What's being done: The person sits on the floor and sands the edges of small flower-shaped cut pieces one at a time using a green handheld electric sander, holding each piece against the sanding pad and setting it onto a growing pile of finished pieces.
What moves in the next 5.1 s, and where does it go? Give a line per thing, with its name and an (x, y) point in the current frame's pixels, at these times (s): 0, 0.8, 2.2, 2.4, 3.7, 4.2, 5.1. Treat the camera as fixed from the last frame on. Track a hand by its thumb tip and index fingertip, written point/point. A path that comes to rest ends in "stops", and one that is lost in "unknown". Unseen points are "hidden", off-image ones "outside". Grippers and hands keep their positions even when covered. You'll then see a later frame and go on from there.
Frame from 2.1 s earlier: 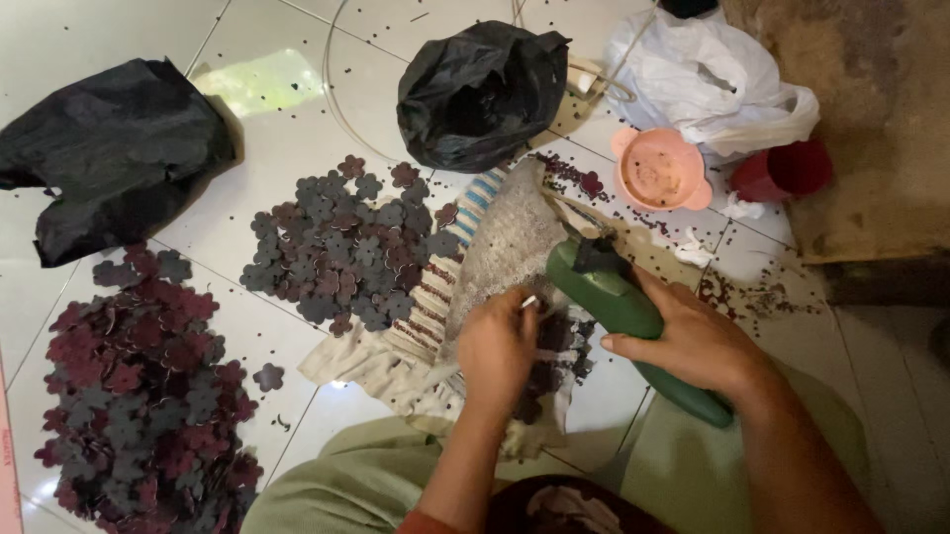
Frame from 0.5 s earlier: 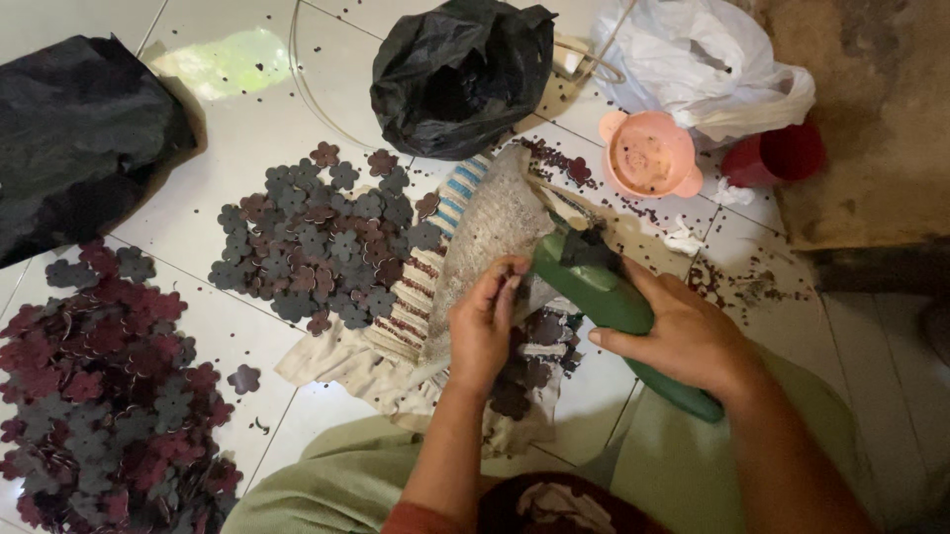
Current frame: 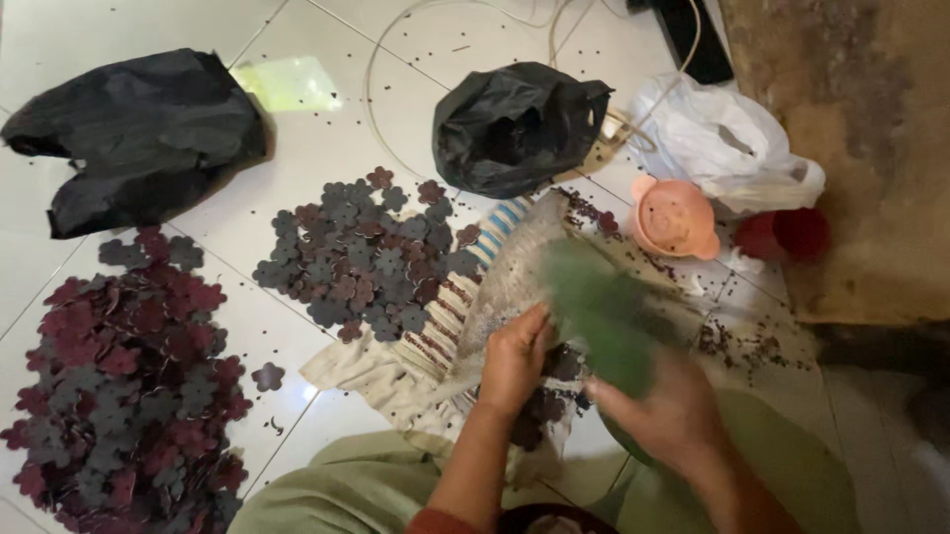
green plastic shoe last: (609, 329) (634, 351) (664, 363) (670, 362) (693, 378) (687, 372) (683, 372)
thin metal hole punch: hidden hidden (547, 320) (573, 334) (580, 360) (556, 342) (571, 341)
left hand: (553, 319)/(551, 314) (581, 321)/(583, 318) (551, 330)/(541, 307) (574, 344)/(566, 324) (594, 361)/(584, 352) (552, 329)/(552, 322) (581, 342)/(581, 338)
right hand: (591, 387)/(621, 310) (627, 388)/(651, 322) (655, 383)/(689, 331) (658, 383)/(691, 323) (679, 400)/(709, 328) (676, 398)/(704, 329) (664, 410)/(700, 327)

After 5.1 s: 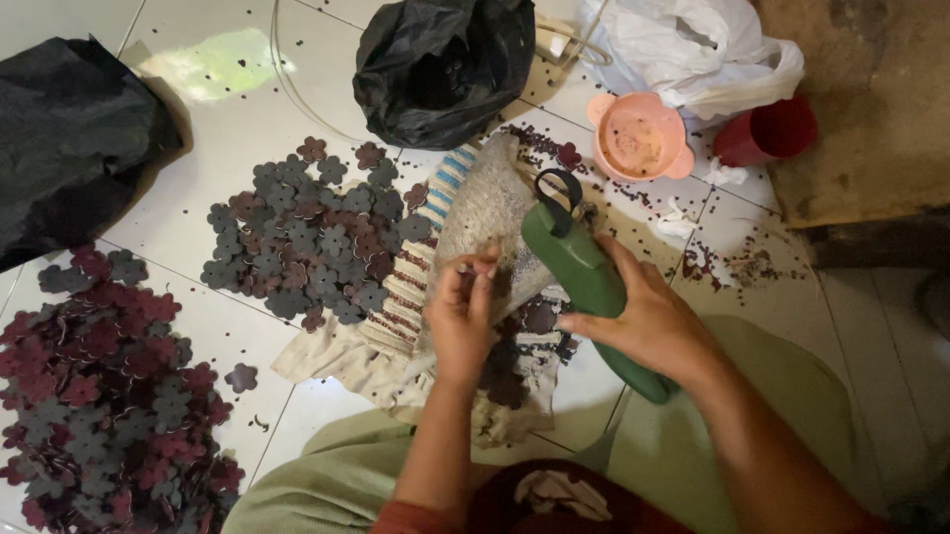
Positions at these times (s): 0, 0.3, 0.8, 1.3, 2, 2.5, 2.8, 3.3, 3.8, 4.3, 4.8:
green plastic shoe last: (588, 285) (595, 290) (524, 332) (725, 448) (675, 383) (553, 315) (556, 313) (582, 293) (589, 296) (597, 293) (597, 288)
thin metal hole punch: (475, 271) hidden hidden hidden hidden (452, 262) (399, 267) (471, 279) (508, 362) (509, 366) (519, 363)
left hand: (486, 271)/(485, 267) (503, 291)/(506, 272) (480, 300)/(485, 285) (482, 278)/(483, 257) (481, 272)/(482, 248) (468, 253)/(471, 234) (398, 255)/(406, 242) (471, 284)/(464, 266) (504, 369)/(498, 339) (504, 369)/(496, 358) (511, 368)/(507, 354)
right hand: (567, 327)/(607, 234) (591, 338)/(617, 258) (527, 383)/(545, 279) (584, 387)/(631, 258) (532, 357)/(577, 246) (542, 350)/(574, 260) (551, 355)/(581, 267) (569, 328)/(610, 245) (579, 336)/(617, 247) (590, 335)/(623, 247) (591, 336)/(625, 248)

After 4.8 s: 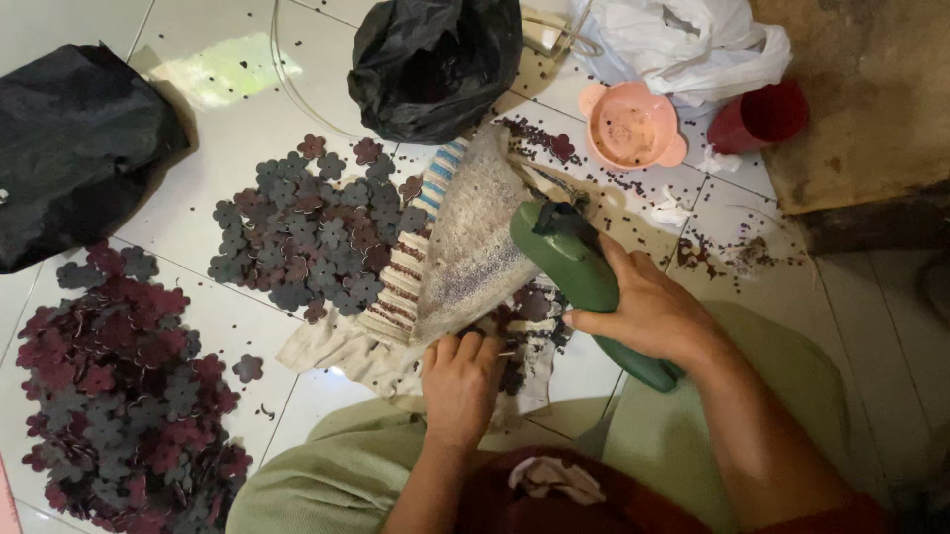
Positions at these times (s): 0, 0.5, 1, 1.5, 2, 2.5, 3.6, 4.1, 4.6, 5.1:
green plastic shoe last: (580, 277) (585, 277) (586, 278) (584, 277) (582, 275) (581, 274) (550, 306) (542, 292) (517, 299) (563, 323)
thin metal hole punch: (505, 353) (506, 343) (506, 298) (462, 254) (466, 257) (476, 256) hidden hidden hidden hidden
left hand: (497, 359)/(492, 345) (507, 344)/(507, 331) (495, 294)/(489, 282) (458, 250)/(459, 229) (461, 251)/(462, 232) (477, 254)/(479, 245) (484, 277)/(480, 249) (478, 283)/(480, 254) (485, 271)/(485, 249) (452, 249)/(466, 244)
right hand: (573, 325)/(609, 238) (577, 324)/(609, 234) (578, 327)/(614, 234) (576, 325)/(613, 234) (569, 323)/(610, 233) (574, 324)/(613, 236) (529, 367)/(567, 267) (539, 340)/(562, 272) (514, 342)/(539, 264) (557, 365)/(588, 277)

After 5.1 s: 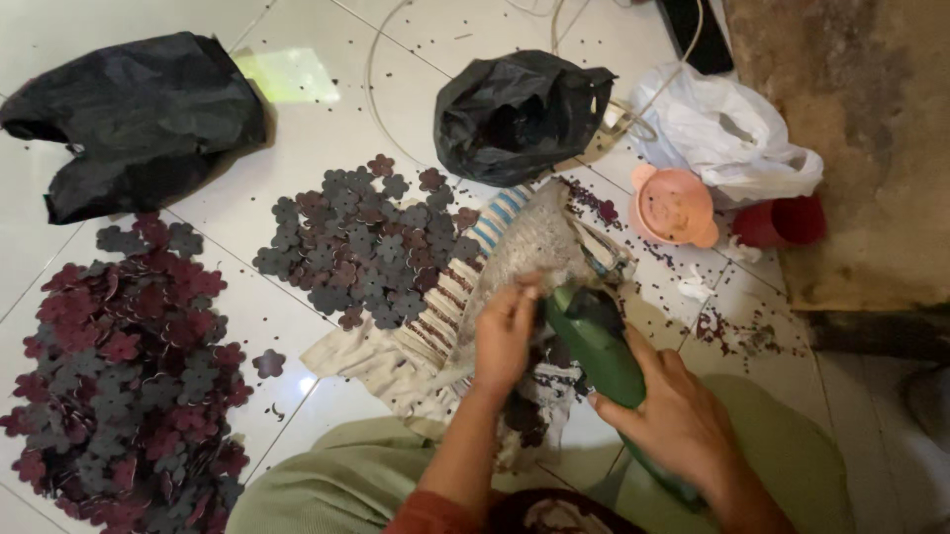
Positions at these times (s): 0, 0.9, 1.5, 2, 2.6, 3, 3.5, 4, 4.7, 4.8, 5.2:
green plastic shoe last: (609, 368) (634, 334) (636, 333) (640, 330) (634, 329) (631, 328) (639, 327) (592, 335) (597, 341) (611, 332) (780, 395)
thin metal hole punch: hidden (458, 292) (566, 432) (531, 295) (525, 290) (527, 284) hidden hidden hidden hidden hidden
left hand: (527, 282)/(538, 280) (485, 301)/(472, 291) (562, 436)/(564, 429) (540, 297)/(531, 289) (532, 286)/(526, 271) (540, 290)/(536, 277) (563, 308)/(559, 295) (555, 322)/(560, 308) (565, 311)/(562, 310) (566, 303)/(566, 288) (568, 303)/(565, 290)
right hand: (601, 406)/(635, 330) (618, 362)/(665, 299) (620, 364)/(664, 298) (626, 362)/(669, 296) (618, 359)/(665, 298) (616, 360)/(665, 299) (627, 362)/(677, 293) (586, 381)/(621, 307) (583, 378)/(611, 313) (606, 376)/(631, 319) (608, 373)/(650, 300)

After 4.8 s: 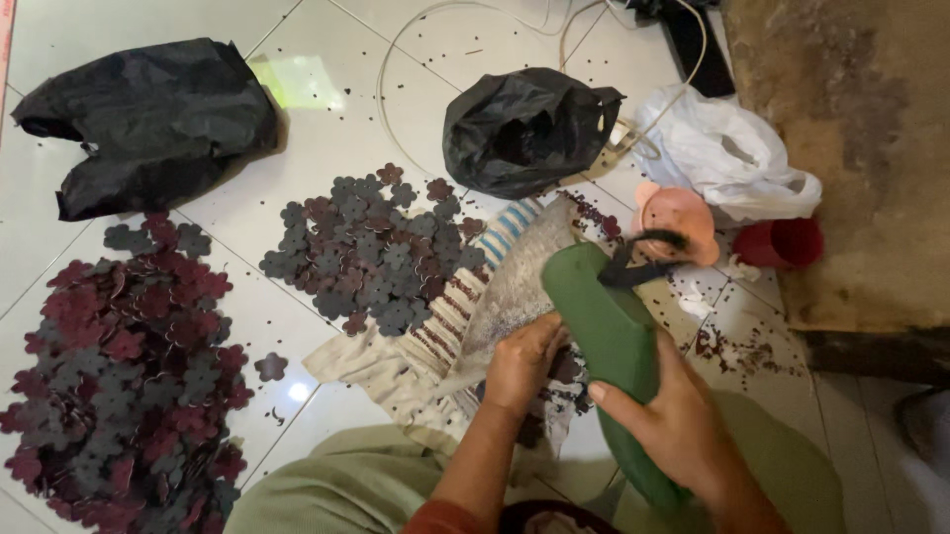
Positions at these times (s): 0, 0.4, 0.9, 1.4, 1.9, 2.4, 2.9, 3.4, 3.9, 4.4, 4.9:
green plastic shoe last: (616, 349) (787, 416) (630, 381) (630, 378) (641, 347) (641, 349) (642, 350) (642, 348) (645, 345) (640, 341) (636, 340)
thin metal hole punch: hidden hidden (550, 306) (531, 304) (513, 303) (521, 367) (528, 424) (536, 317) (539, 309) (541, 301) (541, 299)
dark flower-shaped cutout: (544, 330) (544, 330) (544, 330) (544, 330) (493, 318) hidden hidden hidden hidden hidden hidden
dark flower-shaped cutout: hidden hidden hidden hidden hidden hidden hidden (519, 325) (551, 322) stops
left hand: (573, 318)/(573, 303) (574, 318)/(571, 305) (562, 309)/(558, 292) (518, 305)/(516, 292) (512, 314)/(504, 298) (534, 447)/(544, 417) (519, 437)/(532, 421) (536, 330)/(540, 314) (538, 315)/(540, 310) (548, 298)/(546, 290) (553, 302)/(552, 295)
right hand: (612, 393)/(636, 336) (615, 390)/(657, 318) (613, 410)/(664, 336) (615, 403)/(654, 337) (624, 372)/(670, 315) (625, 375)/(666, 314) (626, 378)/(668, 314) (626, 378)/(670, 314) (627, 374)/(666, 309) stops

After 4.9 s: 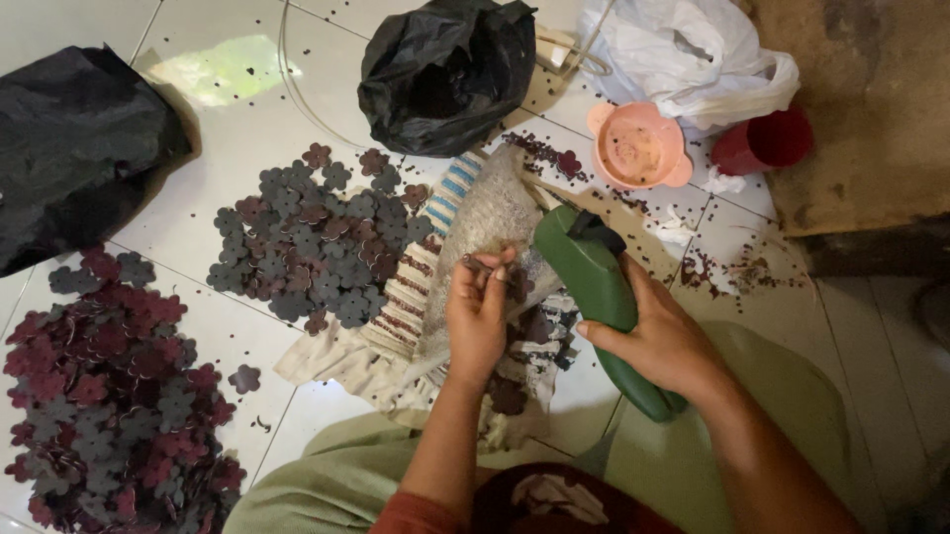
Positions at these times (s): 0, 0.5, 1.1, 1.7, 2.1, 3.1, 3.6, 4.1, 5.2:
green plastic shoe last: (600, 294) (613, 292) (556, 304) (559, 299) (750, 434) (586, 315) (590, 282) stops
thin metal hole punch: (487, 268) hidden hidden hidden hidden hidden (494, 280) (407, 332) (497, 403)
left hand: (500, 269)/(498, 261) (522, 279)/(524, 261) (514, 291)/(518, 267) (511, 283)/(512, 262) (514, 271)/(509, 254) (454, 287)/(454, 272) (504, 287)/(493, 277) (426, 326)/(423, 320) (494, 420)/(500, 396)
right hand: (585, 332)/(627, 255) (606, 334)/(644, 253) (562, 355)/(594, 269) (558, 349)/(580, 285) (663, 315)/(734, 210) (567, 344)/(602, 260) (573, 317)/(616, 237) (572, 318)/(612, 235) (565, 320)/(603, 234)

